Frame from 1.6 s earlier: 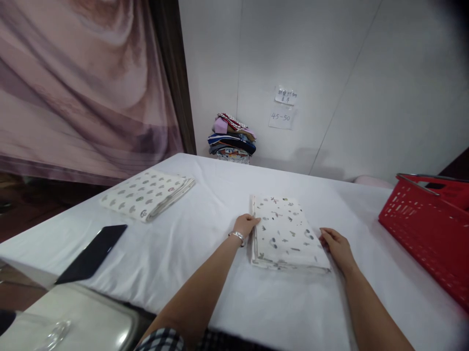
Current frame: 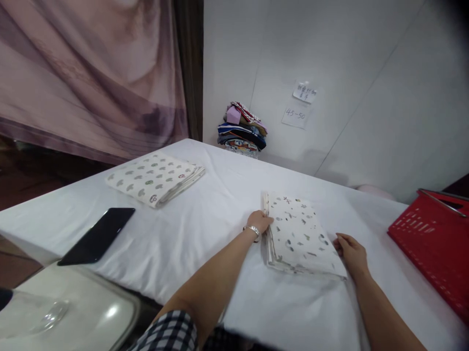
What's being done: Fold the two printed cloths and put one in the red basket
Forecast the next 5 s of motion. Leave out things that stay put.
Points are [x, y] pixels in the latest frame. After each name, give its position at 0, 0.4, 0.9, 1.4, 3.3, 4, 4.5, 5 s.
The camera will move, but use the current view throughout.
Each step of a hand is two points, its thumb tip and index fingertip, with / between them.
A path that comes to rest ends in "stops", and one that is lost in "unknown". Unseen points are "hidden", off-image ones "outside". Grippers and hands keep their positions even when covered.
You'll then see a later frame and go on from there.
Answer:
folded white cloth with small prints: [299, 234] [300, 234] [301, 233] [301, 234] [298, 235] [298, 234] [315, 241] [311, 240]
right hand: [337, 236]/[336, 235] [337, 237]/[336, 235] [336, 236]/[335, 235] [336, 237]/[335, 236] [333, 235]/[331, 234] [330, 250]/[331, 238] [362, 249]/[368, 248] [354, 240]/[365, 235]

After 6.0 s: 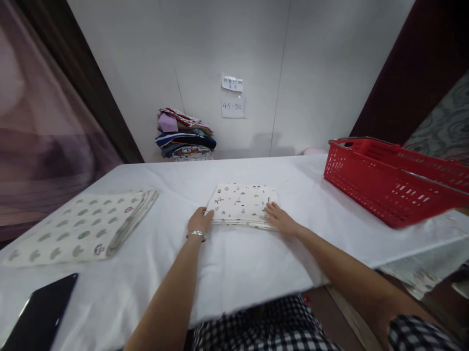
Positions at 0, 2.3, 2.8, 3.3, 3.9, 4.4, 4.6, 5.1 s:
left hand: [212, 211]/[207, 210] [213, 210]/[208, 209] [211, 210]/[208, 209] [230, 216]/[230, 207] [229, 219]/[232, 212] [222, 214]/[224, 209] [211, 210]/[210, 206] [210, 213]/[208, 206]

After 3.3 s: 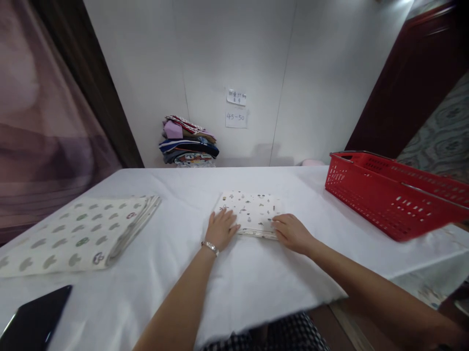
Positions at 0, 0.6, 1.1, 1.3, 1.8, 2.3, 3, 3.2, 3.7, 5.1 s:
folded white cloth with small prints: [251, 213] [249, 215] [252, 215] [251, 215] [253, 218] [251, 234] [251, 229] [252, 231] [255, 230] [262, 230]
left hand: [237, 224]/[236, 215] [236, 227]/[238, 220] [229, 222]/[230, 217] [217, 217]/[216, 213] [215, 220]/[213, 213] unknown
right hand: [276, 230]/[270, 228] [258, 211]/[260, 201] [272, 209]/[275, 202] [277, 214]/[283, 205] [282, 221]/[289, 211] [293, 231]/[290, 220] [274, 221]/[275, 218] [276, 223]/[277, 223] [269, 218]/[271, 214] [230, 219]/[228, 223]

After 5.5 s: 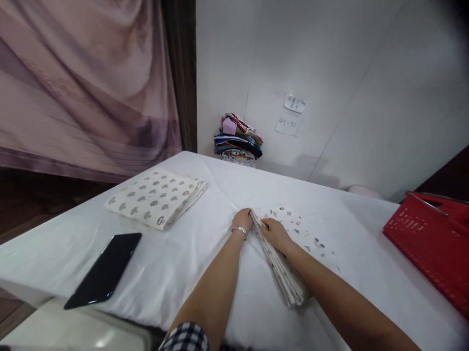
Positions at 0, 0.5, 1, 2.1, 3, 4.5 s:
folded white cloth with small prints: [295, 249] [295, 249] [292, 247] [293, 246] [289, 245] [303, 234]
left hand: [249, 214]/[253, 213] [248, 214]/[253, 212] [249, 212]/[252, 209] [255, 211]/[254, 211] [255, 210]/[252, 209] [263, 224]/[262, 220]
right hand: [264, 227]/[261, 229] [263, 229]/[260, 230] [261, 229]/[259, 229] [298, 313]/[292, 279] [341, 276]/[339, 278] [330, 227]/[344, 225]

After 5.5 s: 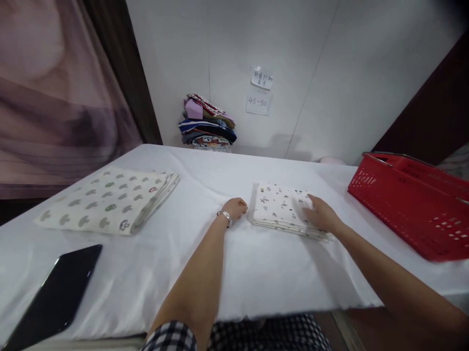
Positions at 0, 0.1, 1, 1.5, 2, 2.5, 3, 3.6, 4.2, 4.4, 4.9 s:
folded white cloth with small prints: [286, 209] [286, 209] [291, 208] [289, 207] [285, 208] [284, 208] [287, 208] [277, 201] stops
left hand: [246, 209]/[246, 208] [247, 208]/[247, 208] [257, 211]/[254, 206] [256, 203]/[254, 206] [258, 213]/[253, 205] [257, 214]/[254, 205] [257, 213]/[253, 202] [243, 200]/[237, 191] [253, 210]/[243, 198] stops
right hand: [305, 208]/[308, 195] [292, 205]/[292, 192] [268, 209]/[268, 199] [268, 208]/[268, 199] [267, 205]/[269, 195] [264, 195]/[266, 187] unknown

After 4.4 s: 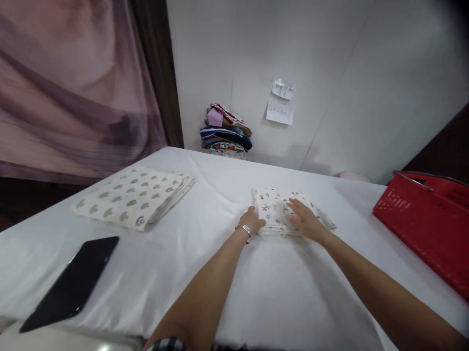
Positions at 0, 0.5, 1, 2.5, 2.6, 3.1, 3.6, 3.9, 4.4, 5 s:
folded white cloth with small prints: [288, 213] [287, 212] [291, 211] [289, 212] [288, 212] [279, 217] stops
left hand: [263, 222]/[254, 208] [263, 223]/[255, 210] [263, 223]/[257, 219] [262, 220]/[256, 217] [262, 220]/[256, 217] [247, 210]/[242, 206] [248, 211]/[242, 206] [311, 263]/[314, 236] [306, 255]/[309, 235] [306, 257]/[310, 237]
right hand: [290, 218]/[286, 206] [272, 210]/[269, 203] [251, 200]/[256, 189] [319, 213]/[321, 218] [318, 213]/[320, 218] [312, 230]/[310, 225] [316, 240]/[322, 233] [318, 240]/[324, 231] [323, 232]/[323, 229] [324, 213]/[323, 211]

